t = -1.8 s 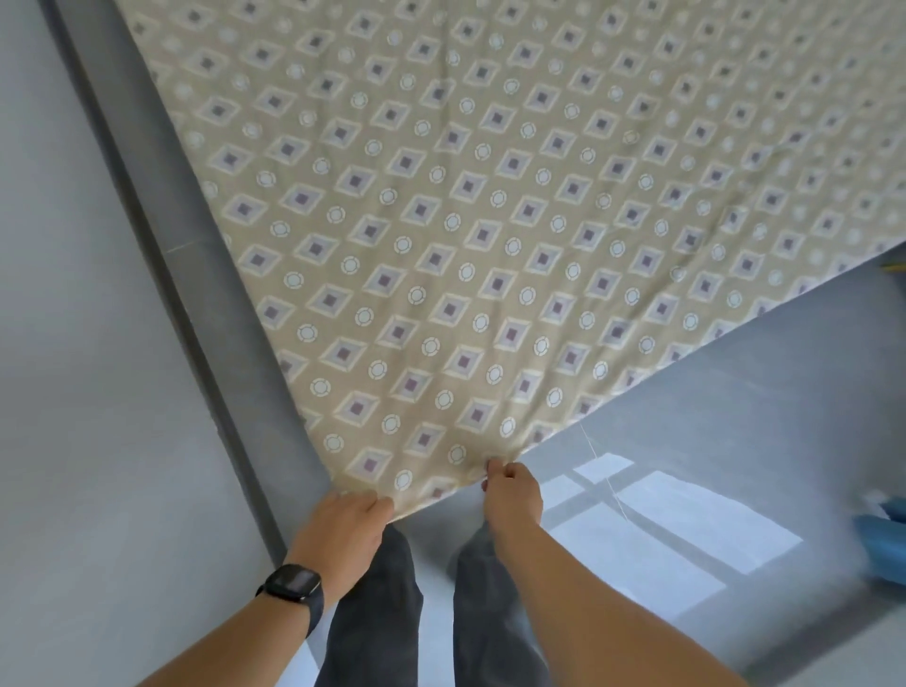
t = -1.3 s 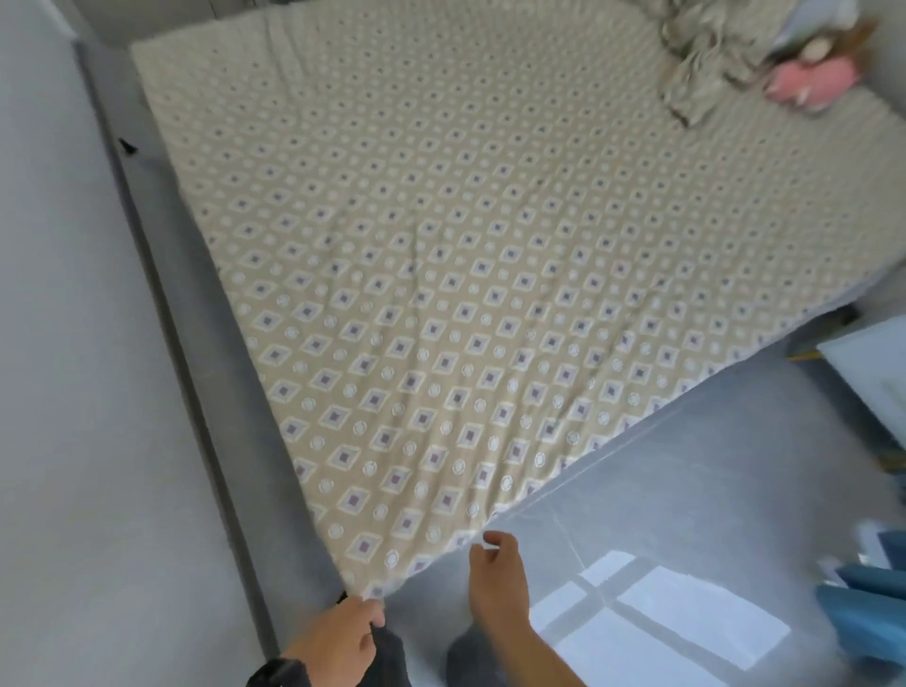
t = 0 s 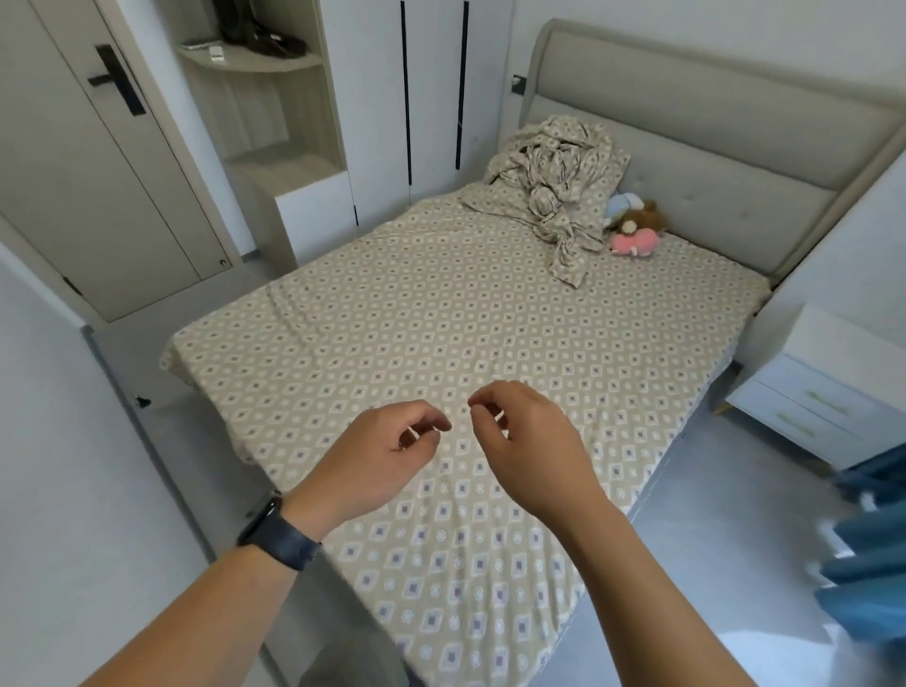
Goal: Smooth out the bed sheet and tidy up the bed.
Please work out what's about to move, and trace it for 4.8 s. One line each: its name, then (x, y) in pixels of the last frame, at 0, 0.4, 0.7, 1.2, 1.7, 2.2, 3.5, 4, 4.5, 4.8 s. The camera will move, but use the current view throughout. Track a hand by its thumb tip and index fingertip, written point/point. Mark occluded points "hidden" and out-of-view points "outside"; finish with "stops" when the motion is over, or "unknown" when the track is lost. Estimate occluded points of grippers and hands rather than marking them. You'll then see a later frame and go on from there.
beige patterned bed sheet: (488, 340) (488, 340) (488, 340) (488, 340) (488, 340) (488, 340) (488, 340) (488, 340) (488, 340) (299, 307)
left hand: (438, 433)/(453, 432) (356, 319)/(368, 322) (345, 264)/(358, 267) (261, 283)/(272, 288) (176, 197)/(190, 203) (170, 197)/(181, 201) (159, 138)/(169, 146) (155, 179)/(160, 188) (180, 266)/(182, 271) (211, 308)/(222, 312)
right hand: (477, 408)/(468, 408) (395, 315)/(393, 315) (368, 282)/(372, 284) (270, 271)/(274, 273) (183, 195)/(191, 197) (181, 170)/(190, 174) (171, 135)/(181, 140) (124, 187)/(135, 196) (164, 279)/(167, 281) (186, 336)/(178, 347)

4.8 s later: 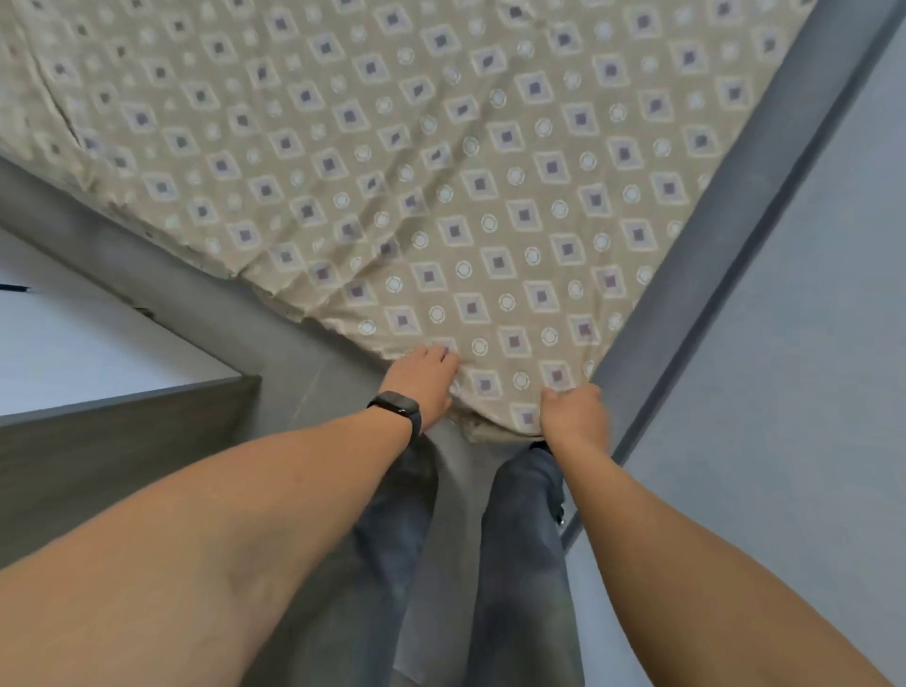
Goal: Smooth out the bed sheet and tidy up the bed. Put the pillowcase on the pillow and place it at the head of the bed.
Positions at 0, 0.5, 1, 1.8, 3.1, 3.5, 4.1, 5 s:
beige patterned bed sheet: (411, 120) (422, 116) (436, 161) outside stops
left hand: (448, 394)/(448, 368) (445, 388)/(458, 378) (500, 420)/(497, 414) (426, 413)/(442, 411) unknown
right hand: (551, 388)/(574, 397) (569, 411)/(570, 427) (605, 425)/(606, 424) (540, 427)/(539, 392) unknown

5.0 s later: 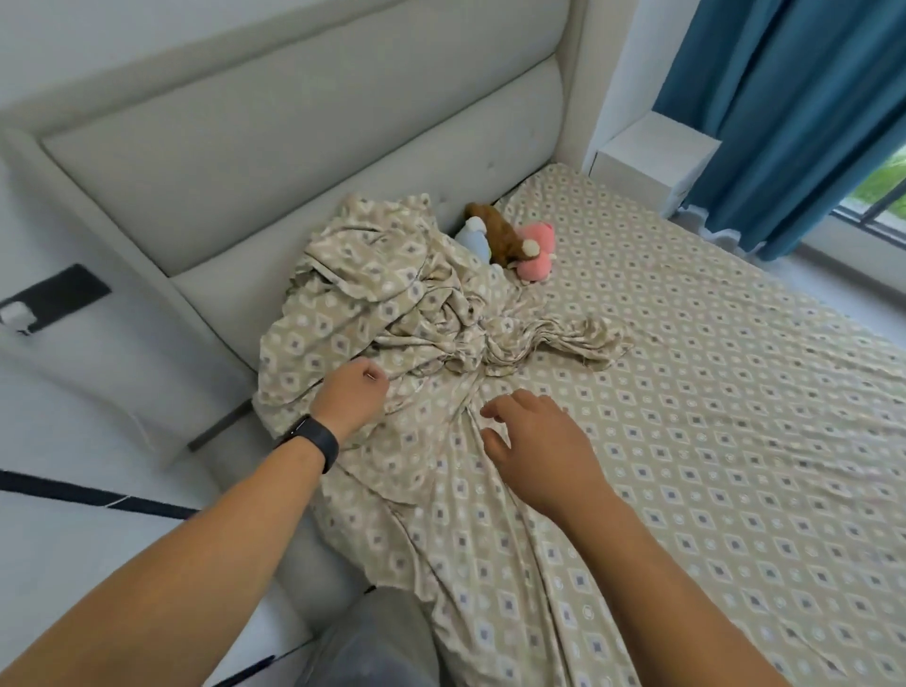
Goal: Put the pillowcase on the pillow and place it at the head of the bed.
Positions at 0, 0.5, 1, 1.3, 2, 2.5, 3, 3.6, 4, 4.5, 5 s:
crumpled beige patterned cloth: (425, 305) (416, 294) (419, 282) (454, 319) (693, 582) (644, 561) (645, 548) (670, 549) (648, 557) (752, 585) (689, 552)
left hand: (379, 377)/(382, 385) (366, 299)/(360, 278) (422, 279)/(424, 289) (537, 332)/(526, 349) (798, 587)/(774, 568) (767, 498)/(768, 493) (751, 542)/(836, 475) (817, 455)/(833, 452) (747, 485)/(801, 483) (771, 584)/(765, 580) outside
right hand: (486, 422)/(484, 404) (425, 340)/(429, 337) (468, 340)/(476, 331) (502, 355)/(504, 337) outside outside (838, 563)/(899, 546) (840, 580)/outside (805, 569)/outside outside (763, 568)/outside

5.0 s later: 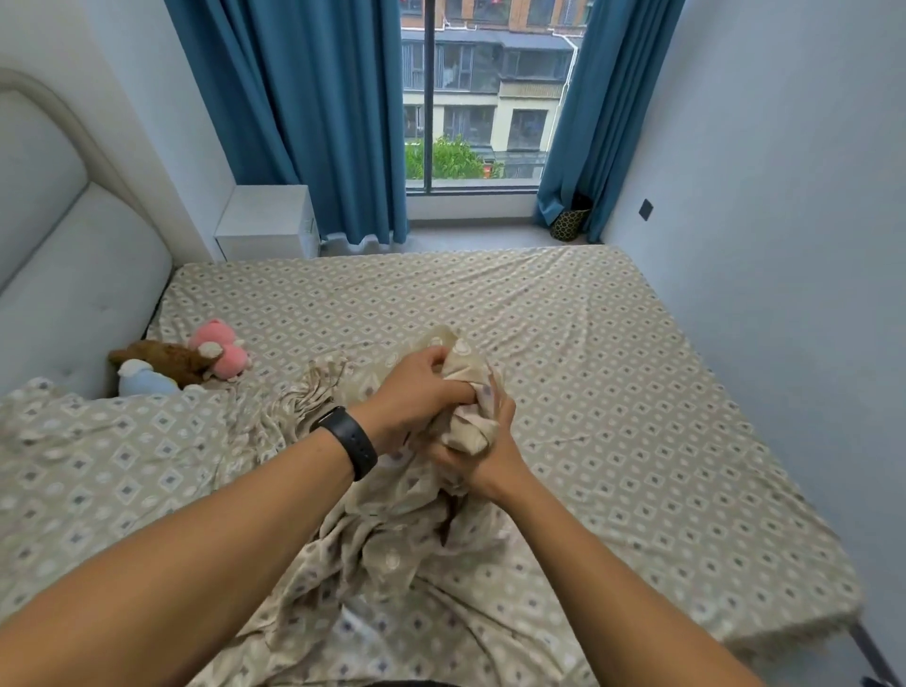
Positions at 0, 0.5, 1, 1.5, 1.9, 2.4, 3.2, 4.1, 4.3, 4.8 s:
crumpled beige patterned cloth: (411, 467) (447, 423) (464, 433) (691, 363) (717, 401) (472, 419) stops
beige patterned pillow: (106, 489) (106, 489) (106, 489) (106, 489) (106, 489) (106, 489) (106, 489) (38, 523) (114, 495) (409, 405)
left hand: (476, 392)/(473, 372) (449, 477)/(428, 391) (485, 332)/(488, 328) (791, 239)/(824, 225) (734, 329)/(739, 300) (430, 525)/(432, 525) (29, 643)/outside (63, 584)/(76, 588) (97, 534)/(117, 549) (359, 413)/(339, 426)
right hand: (419, 442)/(484, 357) (493, 353)/(521, 337) (547, 419)/(561, 366) (799, 338)/(882, 299) (775, 415)/(821, 349) (506, 509)/(503, 504) (117, 594)/(131, 588) (158, 511)/(191, 518) (196, 463)/(222, 463) (449, 375)/(474, 388)

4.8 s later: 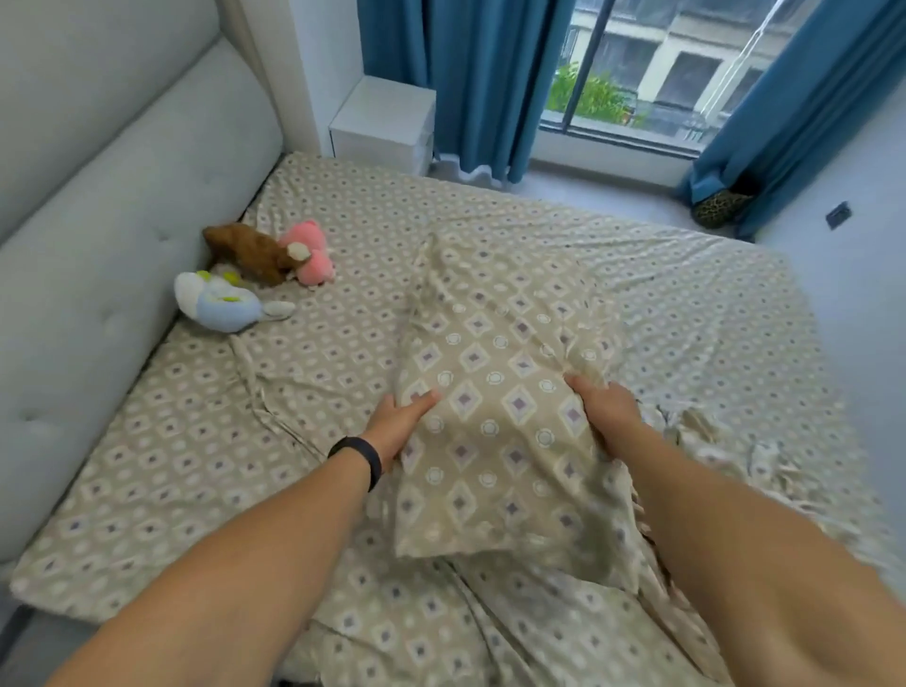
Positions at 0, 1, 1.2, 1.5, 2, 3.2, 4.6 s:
beige patterned bed sheet: (361, 354) (361, 354) (361, 354) (207, 458) (174, 471) (182, 488) (257, 431)
beige patterned pillow: (503, 397) (409, 400) stops
left hand: (445, 393)/(414, 393) (135, 601)/(138, 616) (101, 595)/(82, 612) (68, 617)/(79, 624) outside/(5, 626) (64, 612)/(70, 605) (126, 556)/(97, 582)
right hand: (563, 376)/(584, 397) (169, 561)/(181, 551) (150, 575)/(158, 570) (151, 564)/(162, 562) (125, 553)/(133, 556) (95, 546)/(99, 545) (263, 498)/(269, 490)

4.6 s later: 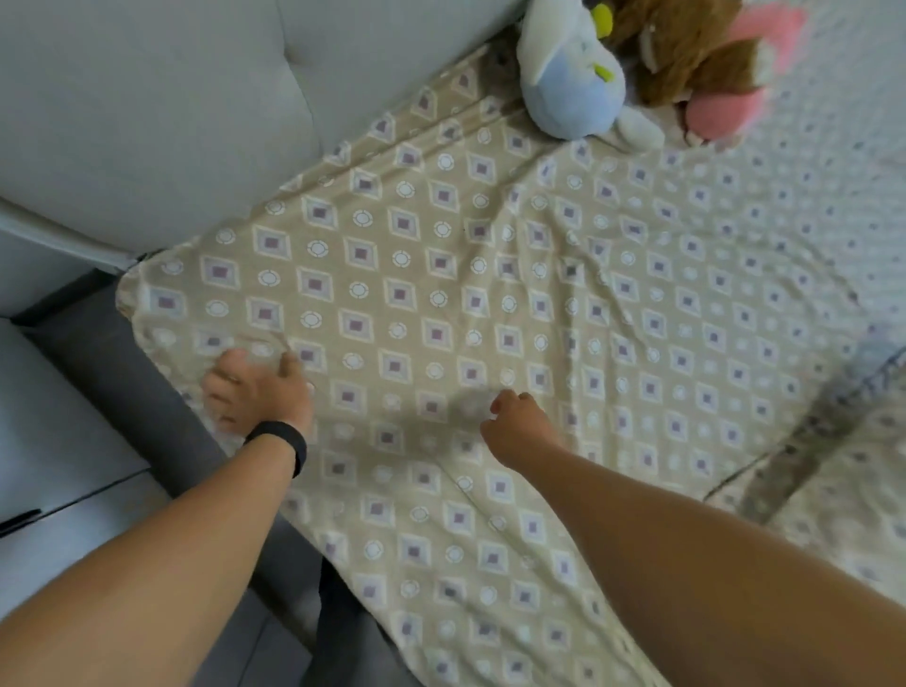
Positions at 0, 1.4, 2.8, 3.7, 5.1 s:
beige patterned bed sheet: (566, 340) (543, 324) (509, 308) (756, 361) (756, 361)
beige patterned pillow: (842, 496) (842, 496) (842, 496) (842, 496) (843, 556)
left hand: (290, 358)/(242, 363) (143, 325)/(152, 334) (144, 303)/(144, 305) outside outside
right hand: (495, 421)/(495, 406) (369, 372)/(361, 371) (332, 305)/(318, 306) outside outside

